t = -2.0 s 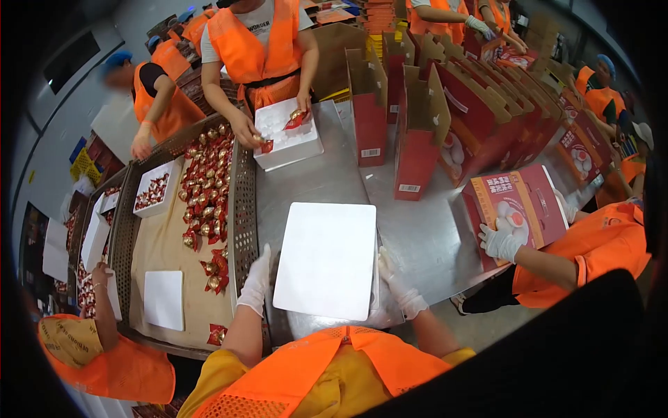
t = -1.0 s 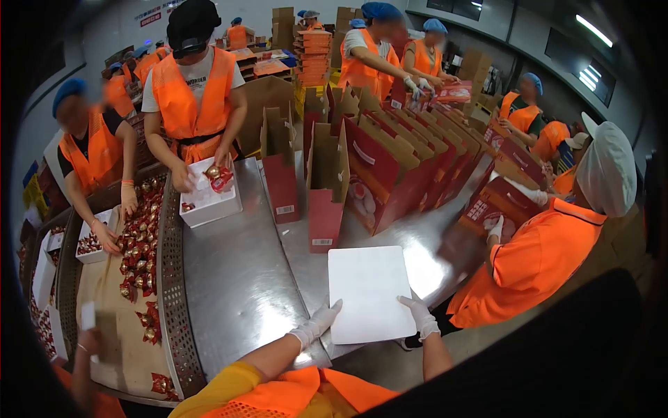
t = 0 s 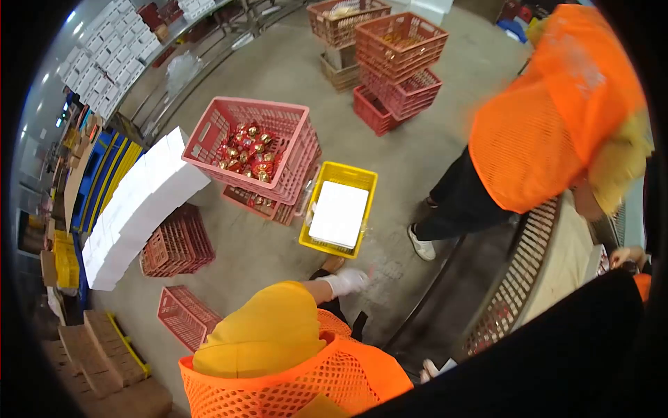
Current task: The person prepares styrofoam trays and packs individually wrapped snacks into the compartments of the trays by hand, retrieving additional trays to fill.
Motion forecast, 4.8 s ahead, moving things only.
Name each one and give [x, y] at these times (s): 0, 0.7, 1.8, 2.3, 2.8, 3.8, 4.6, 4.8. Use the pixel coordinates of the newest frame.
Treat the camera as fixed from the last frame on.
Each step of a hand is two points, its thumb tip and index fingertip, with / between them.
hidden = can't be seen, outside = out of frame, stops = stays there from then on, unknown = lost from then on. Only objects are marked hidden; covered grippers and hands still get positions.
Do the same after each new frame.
white foam compartment tray: [339, 213] [342, 211] [349, 214] [355, 199] [363, 199] [332, 195] [414, 327] outside
clear plastic wrapping strip: hidden hidden [302, 226] [279, 245] [225, 276] hidden hidden hidden
left hand: [361, 282]/[361, 282] [320, 213]/[319, 217] [303, 219]/[308, 222] [269, 248]/[269, 247] [229, 271]/[230, 270] [340, 211]/[317, 194] [401, 267]/[407, 267] [428, 389]/[441, 378]
right hand: [433, 358]/[442, 348] [370, 289]/[369, 288] [346, 233]/[333, 234] [355, 214]/[344, 223] [370, 216]/[358, 224] [352, 220]/[340, 217] [418, 391]/[431, 379] outside

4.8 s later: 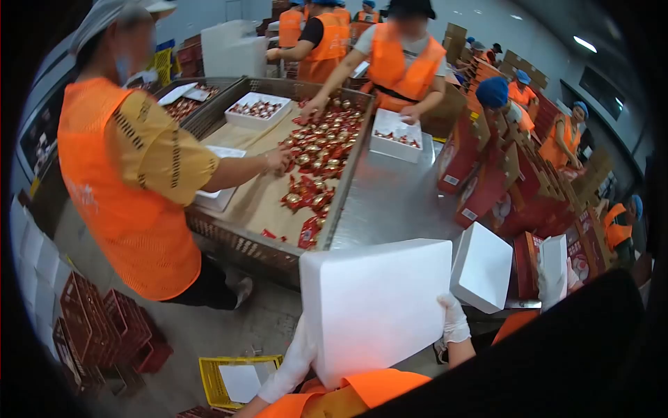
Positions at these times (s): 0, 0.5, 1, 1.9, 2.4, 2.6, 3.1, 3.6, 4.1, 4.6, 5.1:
white foam compartment tray: [380, 306] [393, 256] [408, 238] [407, 250] [395, 232] [393, 220] [401, 241] [392, 249] stops
red and gold wrapped snack: hidden hidden hidden hidden hidden hidden hidden hidden hidden [356, 155] [449, 211]
red and gold wrapped snack: hidden hidden hidden hidden hidden hidden hidden hidden [309, 186] [312, 175] [412, 191]
left hand: [315, 325]/[313, 305] [341, 261]/[351, 264] [354, 235]/[365, 245] [352, 231]/[341, 230] [366, 234]/[347, 231] [365, 227]/[346, 230] [373, 229]/[356, 210] [327, 186]/[319, 174] [305, 176]/[306, 180] [306, 164]/[313, 163] [413, 178]/[413, 181]
right hand: [434, 299]/[423, 286] [437, 251]/[436, 248] [454, 236]/[459, 219] [445, 254]/[449, 247] [431, 225]/[432, 218] [426, 222]/[425, 216] [429, 261]/[432, 254] [397, 177]/[398, 167] [329, 175]/[329, 172] [364, 150]/[357, 148] [453, 207]/[447, 206]

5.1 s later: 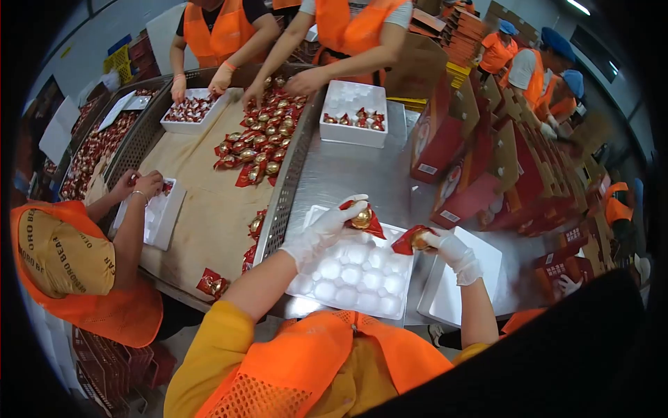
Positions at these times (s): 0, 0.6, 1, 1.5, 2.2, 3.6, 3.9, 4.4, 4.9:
red and gold wrapped snack: [416, 239] [398, 239] stops
red and gold wrapped snack: [362, 217] [368, 226] [365, 227] [387, 225] [378, 237] hidden hidden hidden hidden
red and gold wrapped snack: hidden hidden hidden hidden hidden [239, 203] [274, 198] [366, 237] [370, 232]
red and gold wrapped snack: hidden hidden hidden hidden hidden [200, 203] [204, 204] [312, 257] [348, 262]
left hand: [361, 202]/[366, 199] [374, 228]/[373, 215] [368, 229]/[370, 214] [384, 243]/[381, 200] [339, 214]/[342, 200] [196, 198]/[201, 193] [198, 203]/[204, 194] [300, 269]/[315, 215] [345, 270]/[353, 252]
right hand: [422, 233]/[415, 227] [397, 244]/[400, 227] [401, 242]/[397, 236] [383, 233]/[382, 217] [379, 243]/[379, 236] [253, 211]/[245, 197] [275, 218]/[267, 190] [364, 258]/[362, 228] [385, 219]/[369, 229]

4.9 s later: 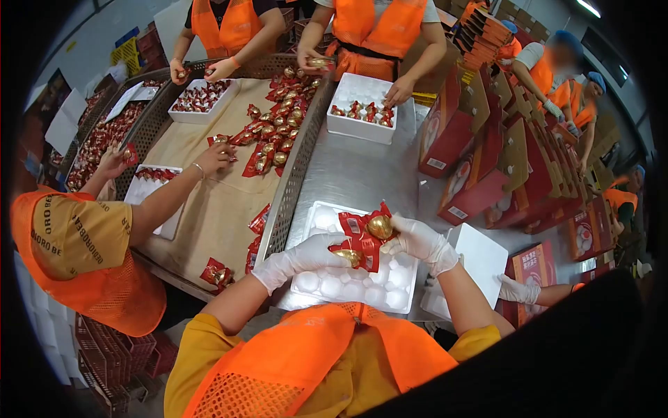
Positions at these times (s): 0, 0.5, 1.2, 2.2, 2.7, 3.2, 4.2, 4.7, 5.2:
red and gold wrapped snack: [353, 256] [356, 260] [337, 214] [354, 211] [344, 221] stops
red and gold wrapped snack: hidden hidden hidden hidden hidden hidden [258, 225] [238, 203] [324, 216]
red and gold wrapped snack: hidden hidden hidden hidden hidden hidden [206, 214] [198, 231] [278, 254]
left hand: [350, 264]/[358, 246] [358, 261]/[364, 250] [335, 225]/[339, 207] [341, 207]/[344, 207] [312, 221]/[313, 214] [258, 253]/[256, 240] [195, 215]/[212, 208] [187, 239]/[202, 209] [274, 267]/[290, 217]
right hand: [392, 213]/[375, 223] [372, 230]/[373, 209] [366, 233]/[363, 223] [360, 208]/[357, 198] [347, 224]/[348, 212] [343, 227]/[336, 220] [272, 234]/[271, 223] [245, 216]/[241, 199] [332, 233]/[322, 217]

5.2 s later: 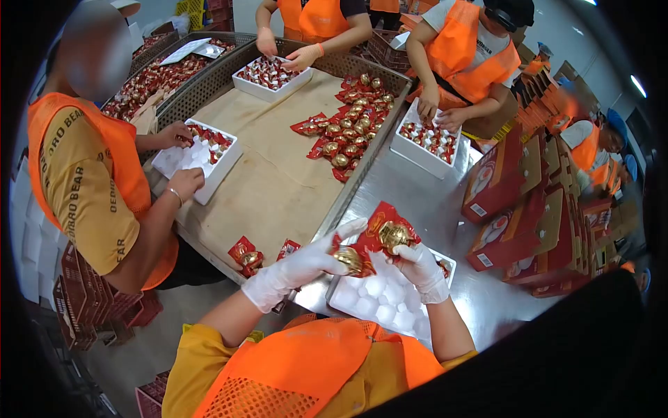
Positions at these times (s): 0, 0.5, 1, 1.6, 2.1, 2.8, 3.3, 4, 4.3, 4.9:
red and gold wrapped snack: [391, 233] [414, 256] [380, 236] [371, 233] [366, 239] [368, 235] stops
red and gold wrapped snack: [351, 259] [372, 287] [355, 270] [354, 268] [353, 265] [364, 248] stops
red and gold wrapped snack: [246, 256] [246, 256] [246, 256] [246, 256] [246, 256] [246, 256] [246, 256] [246, 256] [239, 244] [221, 211]
left hand: [350, 272]/[367, 227] [369, 294]/[378, 260] [346, 270]/[351, 255] [355, 266]/[349, 251] [351, 263]/[349, 250] [356, 264]/[356, 248] [350, 278]/[348, 260] [330, 284]/[335, 270] [259, 263]/[256, 254] [211, 216]/[223, 193]
right hand: [395, 251]/[386, 233] [412, 272]/[415, 236] [389, 242]/[377, 232] [369, 238]/[370, 221] [368, 239]/[361, 236] [368, 250]/[367, 239] [364, 255]/[365, 242] [359, 257]/[358, 244] [359, 259]/[355, 250] [255, 280]/[250, 279]

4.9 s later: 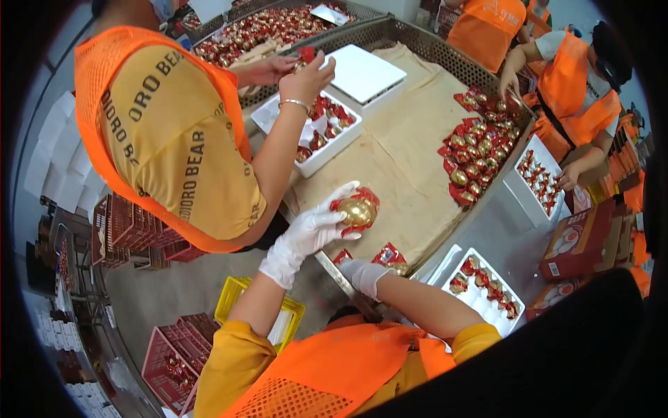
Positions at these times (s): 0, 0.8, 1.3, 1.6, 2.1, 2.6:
red and gold wrapped snack: [343, 258] [483, 278] [489, 305] [471, 295] stops
red and gold wrapped snack: [356, 211] [450, 250] [456, 308] stops
left hand: [343, 214]/[356, 188] [443, 251]/[446, 227] [462, 310]/[457, 288] [460, 313]/[454, 287] [453, 313]/[457, 292] [451, 311]/[457, 294]
right hand: [344, 277]/[337, 272] [484, 298]/[486, 257] [492, 314]/[488, 297] [476, 299]/[476, 291] [472, 296]/[471, 292] [470, 297]/[469, 292]

